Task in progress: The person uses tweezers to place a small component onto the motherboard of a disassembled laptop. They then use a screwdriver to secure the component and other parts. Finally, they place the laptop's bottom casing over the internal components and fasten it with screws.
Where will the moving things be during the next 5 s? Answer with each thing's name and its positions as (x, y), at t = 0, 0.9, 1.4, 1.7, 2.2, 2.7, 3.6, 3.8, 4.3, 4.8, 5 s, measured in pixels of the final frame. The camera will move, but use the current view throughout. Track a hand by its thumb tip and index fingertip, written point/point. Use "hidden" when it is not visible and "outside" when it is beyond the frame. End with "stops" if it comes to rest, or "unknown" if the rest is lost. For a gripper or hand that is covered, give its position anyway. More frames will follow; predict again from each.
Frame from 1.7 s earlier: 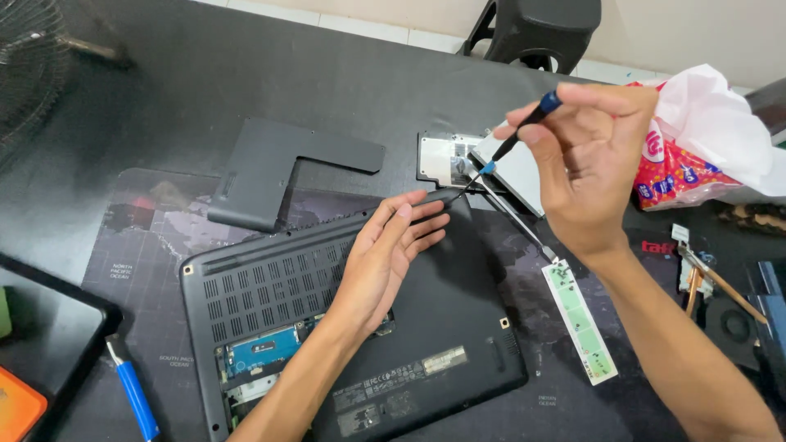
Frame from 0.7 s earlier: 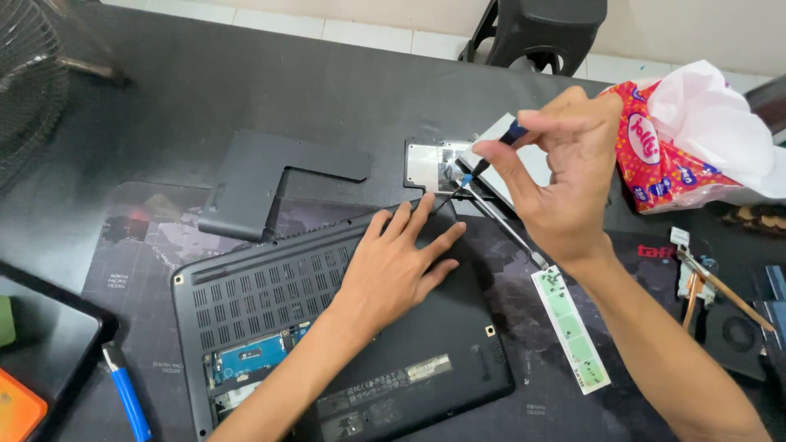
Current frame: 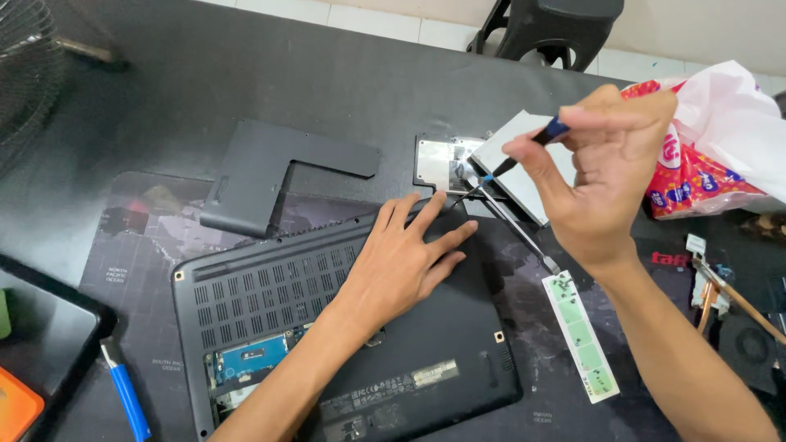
black and blue precision screwdriver: (506, 165) (491, 161) (487, 163) (495, 171) (498, 174) (489, 171) (557, 161) (662, 183) (681, 217) (681, 222) (694, 218)
left hand: (459, 259)/(471, 224) (458, 257)/(472, 221) (458, 258)/(474, 222) (459, 258)/(473, 222) (459, 257)/(473, 222) (457, 256)/(471, 220) (455, 252)/(472, 219) (470, 260)/(483, 227) (529, 293)/(564, 275) (544, 294)/(562, 285) (559, 300)/(565, 287)
right hand: (516, 143)/(569, 114) (506, 157)/(548, 129) (505, 160)/(548, 129) (514, 156)/(556, 130) (509, 155)/(561, 128) (507, 154)/(551, 125) (552, 165)/(623, 116) (658, 190)/(681, 143) (690, 226)/(675, 201) (692, 232)/(677, 204) (707, 231)/(691, 204)

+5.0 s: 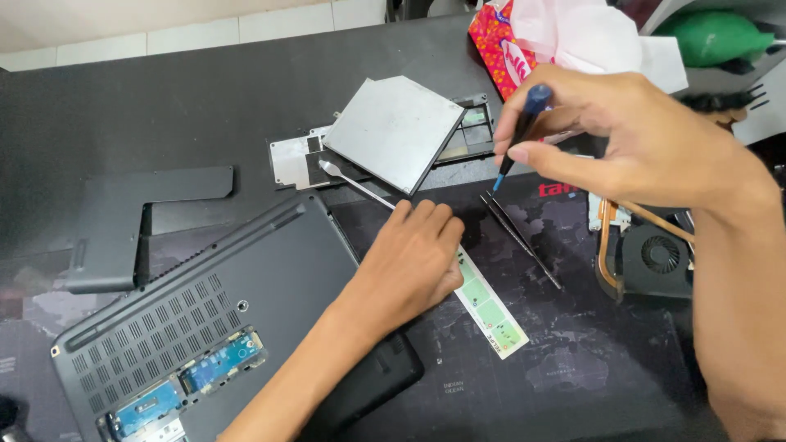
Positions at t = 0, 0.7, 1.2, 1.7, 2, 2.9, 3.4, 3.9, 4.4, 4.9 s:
black and blue precision screwdriver: (513, 150) (574, 96) (567, 97) (556, 98) (557, 98) (473, 136) outside outside outside outside
tiny black screw: hidden hidden (426, 220) (418, 217) (419, 221) (376, 238) outside outside hidden hidden
left hand: (445, 264)/(444, 250) (436, 239)/(432, 209) (425, 232)/(431, 203) (415, 226)/(424, 204) (413, 225)/(422, 203) (264, 277)/(269, 228) (46, 359)/(43, 334) (94, 361)/(82, 335) stops
right hand: (526, 160)/(508, 136) (615, 75)/(624, 41) (599, 83)/(609, 51) (596, 85)/(610, 51) (590, 83)/(605, 39) (487, 119)/(471, 106) (12, 284)/outside outside outside outside

